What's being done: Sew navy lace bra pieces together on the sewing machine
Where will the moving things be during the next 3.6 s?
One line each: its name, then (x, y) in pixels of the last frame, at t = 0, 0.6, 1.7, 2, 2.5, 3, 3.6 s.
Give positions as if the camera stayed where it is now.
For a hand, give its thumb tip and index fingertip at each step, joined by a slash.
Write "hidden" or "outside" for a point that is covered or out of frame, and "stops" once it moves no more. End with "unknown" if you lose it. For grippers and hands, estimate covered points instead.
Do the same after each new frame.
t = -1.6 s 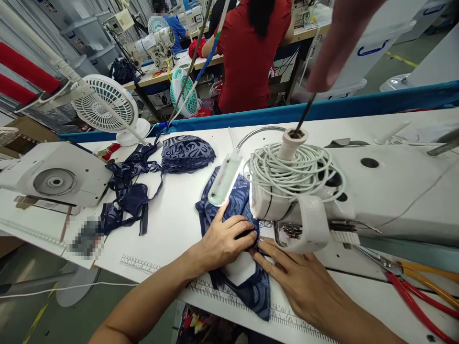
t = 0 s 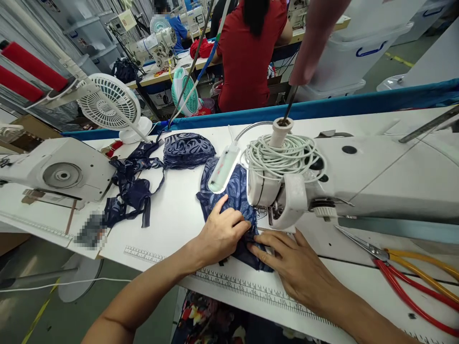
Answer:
navy lace bra: (233, 212) (230, 203) (224, 196) stops
left hand: (240, 226)/(250, 227) (248, 222)/(253, 226) (247, 217)/(252, 220) (245, 224)/(254, 224) (242, 229)/(254, 229) (242, 223)/(252, 224) (243, 230)/(257, 228)
right hand: (279, 257)/(249, 247) (284, 251)/(253, 237) (282, 247)/(252, 233) (276, 252)/(251, 237) (277, 253)/(251, 240) (276, 252)/(253, 238) (284, 235)/(258, 221)

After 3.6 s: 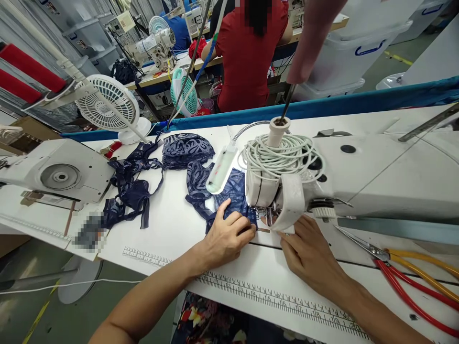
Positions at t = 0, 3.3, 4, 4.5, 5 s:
navy lace bra: (221, 197) (175, 244) (198, 234) (212, 225) (217, 213)
left hand: (243, 231)/(257, 229) (98, 243)/(109, 236) (203, 209)/(205, 209) (235, 191)/(237, 185) (249, 220)/(248, 200)
right hand: (284, 236)/(258, 222) (174, 272)/(171, 269) (235, 264)/(243, 272) (254, 256)/(248, 241) (258, 243)/(250, 230)

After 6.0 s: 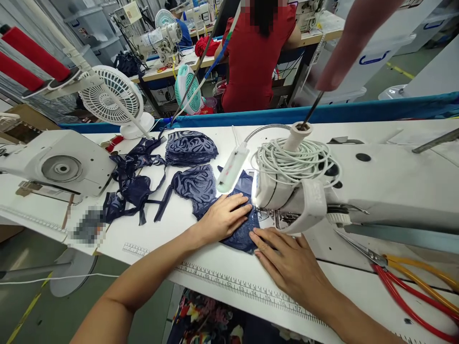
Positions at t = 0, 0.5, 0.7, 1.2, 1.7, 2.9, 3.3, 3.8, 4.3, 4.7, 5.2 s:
navy lace bra: (221, 204) (215, 205) (207, 237) (194, 319) (214, 234) (221, 200) (222, 201) (220, 201) (220, 196) (224, 196) (216, 199)
left hand: (246, 218)/(254, 211) (238, 221)/(247, 211) (231, 255)/(241, 241) outside (206, 245)/(213, 232) (264, 237)/(259, 197) (249, 231)/(254, 223) (245, 232)/(254, 223) (248, 224)/(254, 212) (246, 222)/(253, 213) (236, 232)/(243, 218)
right hand: (261, 248)/(251, 235) (269, 243)/(258, 232) (253, 236)/(245, 223) (213, 259)/(219, 247) (239, 295)/(217, 286) (251, 268)/(244, 261) (251, 273)/(246, 266) (265, 233)/(256, 219) (271, 237)/(263, 231) (271, 240)/(263, 233) (244, 276)/(237, 258)

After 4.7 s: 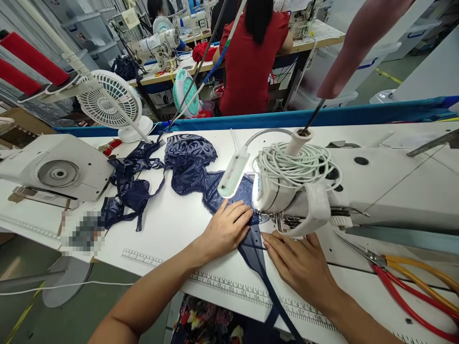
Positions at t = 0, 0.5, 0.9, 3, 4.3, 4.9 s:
navy lace bra: (224, 199) (217, 202) (213, 208) outside (266, 299) (261, 289)
left hand: (247, 225)/(254, 215) (237, 235)/(244, 221) (208, 220)/(196, 222) outside (212, 234)/(211, 235) (212, 233)/(210, 233)
right hand: (272, 242)/(264, 236) (246, 280)/(239, 261) (218, 297)/(210, 288) unknown

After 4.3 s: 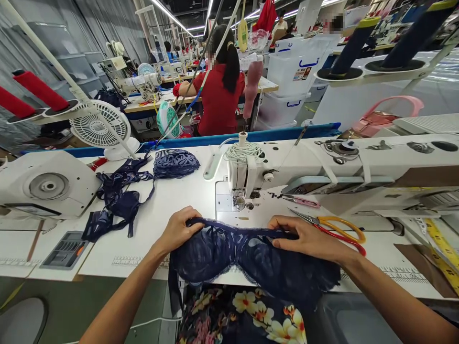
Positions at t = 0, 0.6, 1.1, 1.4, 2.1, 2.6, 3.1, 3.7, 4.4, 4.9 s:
navy lace bra: (247, 258) (244, 253) (240, 248) (229, 250) (227, 251) (228, 248) (227, 250) (226, 252) stops
scissors with red and yellow handles: (334, 229) (334, 229) (334, 229) (334, 229) (334, 229) (334, 229) (332, 228) (306, 253) (304, 255) (300, 255)
left hand: (202, 222)/(201, 224) (202, 222)/(201, 223) (202, 229)/(201, 223) (196, 216)/(199, 210) (252, 230)/(258, 231) (261, 234)/(258, 235) (261, 236)/(258, 236) (261, 239)/(259, 237) (261, 241)/(260, 240) (261, 244)/(260, 243)
right hand: (271, 240)/(271, 236) (279, 234)/(265, 222) unknown

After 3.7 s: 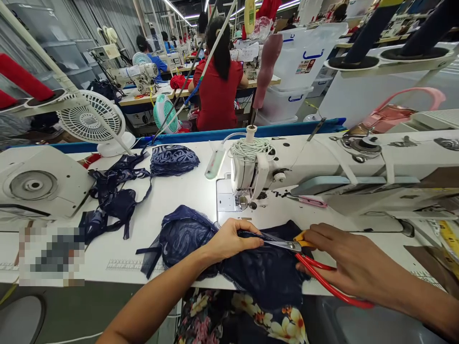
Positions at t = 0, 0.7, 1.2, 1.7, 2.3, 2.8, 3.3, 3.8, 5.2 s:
navy lace bra: (229, 256) (228, 256) (228, 257) (228, 257) (230, 259) (239, 261) (246, 261) (244, 259) (255, 264)
scissors with red and yellow handles: (316, 258) (313, 259) (309, 259) (305, 258) (305, 254) (295, 251) (300, 251) (303, 256) (342, 240)
left hand: (267, 244)/(265, 240) (267, 246)/(265, 243) (267, 249)/(265, 246) (268, 251)/(266, 249) (262, 252)/(261, 233) (246, 248)/(258, 240) (261, 248)/(258, 246) (257, 245)/(256, 244) (258, 257)/(257, 236)
right hand: (303, 258)/(307, 246) (298, 269)/(306, 254) (293, 269)/(298, 253) (291, 266)/(298, 260) (292, 255)/(304, 257) (273, 252)/(285, 255) (285, 251)/(293, 246) (292, 260)/(299, 251) (332, 246)/(322, 238)

